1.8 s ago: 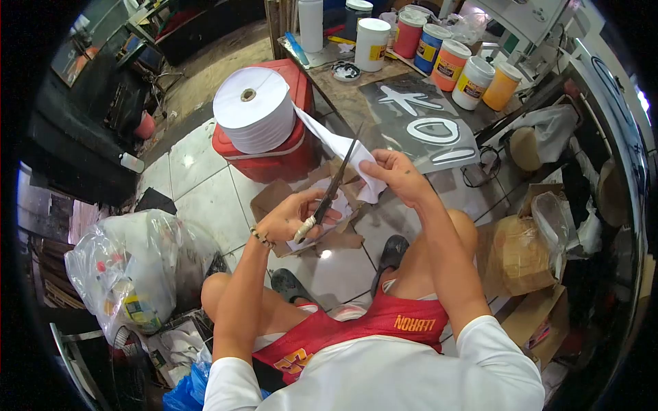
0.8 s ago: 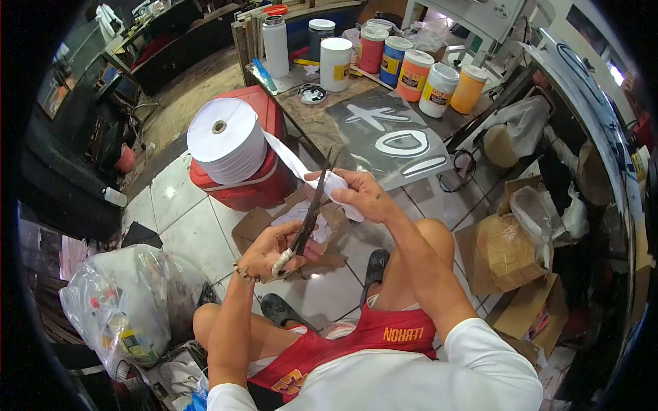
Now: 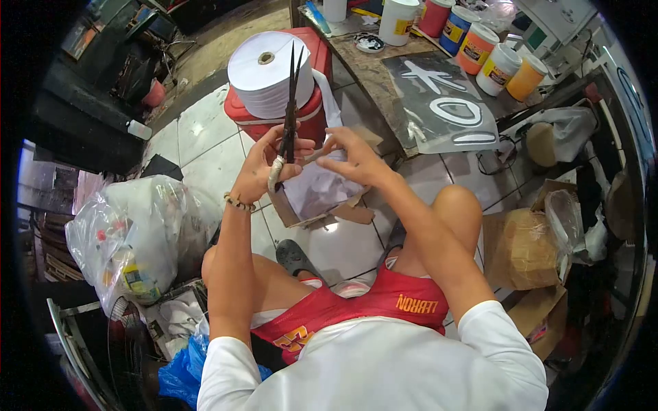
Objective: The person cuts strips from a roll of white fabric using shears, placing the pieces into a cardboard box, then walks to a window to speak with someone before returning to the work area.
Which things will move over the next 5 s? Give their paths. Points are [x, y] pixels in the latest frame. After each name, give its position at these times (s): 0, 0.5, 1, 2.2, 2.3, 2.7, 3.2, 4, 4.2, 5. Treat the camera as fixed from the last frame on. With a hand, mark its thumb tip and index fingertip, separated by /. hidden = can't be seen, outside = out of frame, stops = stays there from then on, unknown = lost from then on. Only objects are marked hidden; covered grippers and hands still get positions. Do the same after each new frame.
large metal shears: [289, 128] [357, 178] [351, 156] [357, 159] [358, 156] [351, 159] [310, 134] [350, 166] [346, 158] [365, 151]
white fabric strip: [331, 115] [370, 104] [377, 121] [364, 111] [360, 115] [353, 118] [335, 115] [369, 120] [370, 118] [367, 106]
left hand: [302, 169]/[301, 124] [347, 213]/[359, 182] [347, 192]/[359, 157] [348, 207]/[359, 169] [352, 206]/[361, 165] [345, 199]/[351, 168] [317, 169]/[315, 135] [344, 204]/[358, 164] [340, 196]/[353, 156] [352, 211]/[365, 174]
right hand: [322, 160]/[329, 144] [414, 125]/[433, 112] [406, 155]/[405, 120] [389, 143]/[369, 123] [381, 147]/[364, 131] [372, 147]/[357, 133] [328, 163]/[332, 151] [409, 143]/[420, 126] [409, 152]/[414, 120] [401, 129]/[382, 106]

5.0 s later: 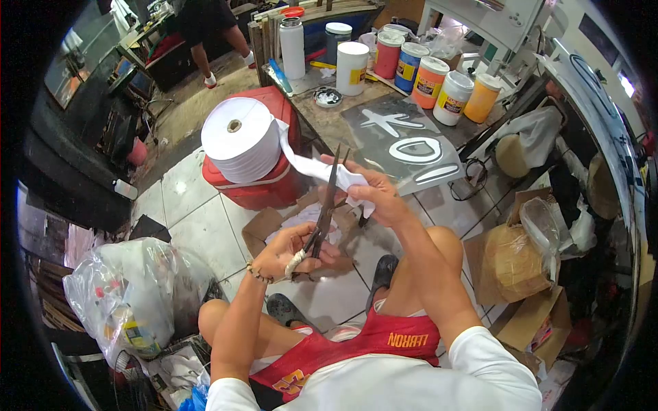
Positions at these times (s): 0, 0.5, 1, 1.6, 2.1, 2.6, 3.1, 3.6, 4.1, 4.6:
large metal shears: [326, 211] [322, 211] [305, 222] [278, 218] [318, 215] [321, 219] [325, 222] [326, 223] [273, 189] [306, 235]
white fabric strip: [321, 171] [313, 178] [305, 186] [299, 181] [327, 170] [325, 165] [318, 180] [301, 198] [296, 206] [304, 199]
left hand: [321, 265]/[330, 230] [320, 261]/[327, 218] [311, 245]/[311, 215] [285, 244]/[289, 217] [320, 246]/[327, 216] [316, 253]/[324, 224] [320, 265]/[332, 224] [324, 260]/[333, 223] [288, 229]/[286, 192] [300, 263]/[313, 235]
right hand: [353, 188]/[334, 168] [343, 202]/[320, 183] [333, 211]/[317, 197] [321, 180]/[330, 166] [370, 196]/[376, 169] [350, 191]/[352, 186] [353, 197]/[335, 192] [352, 208]/[331, 195] [308, 229]/[306, 215] [350, 162]/[359, 158]

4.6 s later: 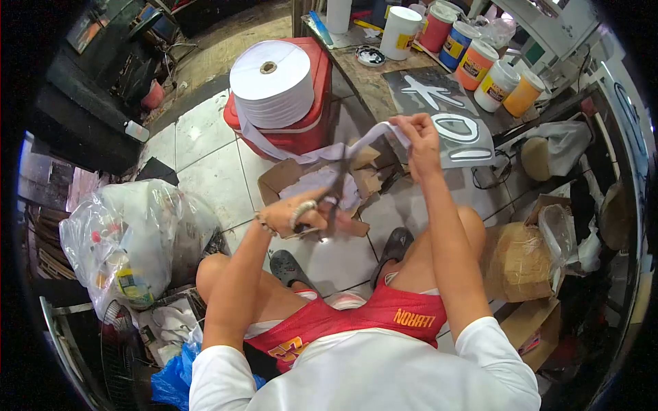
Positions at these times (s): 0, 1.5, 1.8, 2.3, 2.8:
large metal shears: [335, 191] [356, 183] [359, 179] [289, 125] [263, 60]
white fabric strip: [339, 152] [361, 159] [363, 158] [306, 155] [307, 146]
left hand: [325, 221]/[342, 193] [352, 222]/[361, 185] [355, 222]/[362, 191] [302, 161]/[281, 133] [263, 91]/[267, 64]
right hand: [396, 122]/[406, 120] [385, 146]/[378, 151] [395, 145]/[378, 148] [319, 189]/[320, 176] [316, 172]/[317, 160]

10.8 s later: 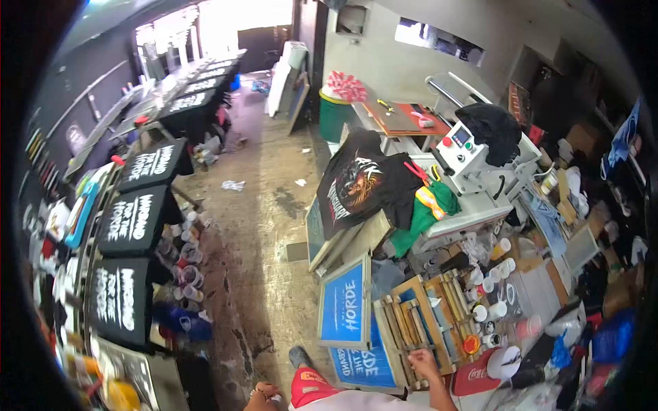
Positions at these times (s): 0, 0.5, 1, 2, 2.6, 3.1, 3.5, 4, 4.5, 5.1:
left hand: [276, 381]/[276, 383] [218, 329]/[220, 329] [206, 277]/[208, 278] [215, 146]/[216, 147] [230, 134]/[229, 136] [235, 77]/[235, 78] [239, 75]/[239, 76] [244, 58]/[244, 59] [253, 54]/[254, 55] [265, 49]/[266, 50]
right hand: [408, 356]/[411, 353] [338, 324]/[340, 325] [297, 245]/[299, 247] [283, 145]/[284, 146] [266, 88]/[267, 90] [270, 80]/[271, 81] [262, 70]/[263, 71] [262, 62]/[264, 63] [283, 35]/[283, 35] [301, 20]/[302, 18]

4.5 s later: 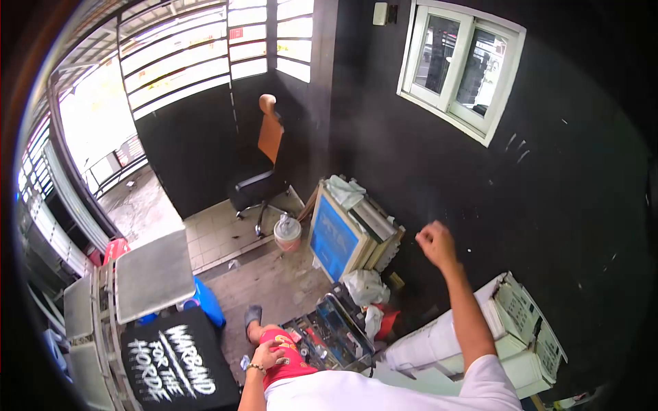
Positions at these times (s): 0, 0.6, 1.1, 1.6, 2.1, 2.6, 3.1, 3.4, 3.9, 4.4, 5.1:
white-framed sliding window pane: [435, 54] [432, 53] [470, 64] [475, 73] [481, 71] stops
left hand: [284, 350]/[279, 341] [251, 208]/[252, 206] [273, 197]/[275, 195] [372, 105]/[377, 100] [391, 88]/[391, 86] [388, 85]/[386, 85] stops
right hand: [418, 233]/[424, 236] [425, 101]/[430, 89] [448, 115]/[462, 104] [457, 114]/[469, 108] [460, 115]/[477, 117] stops

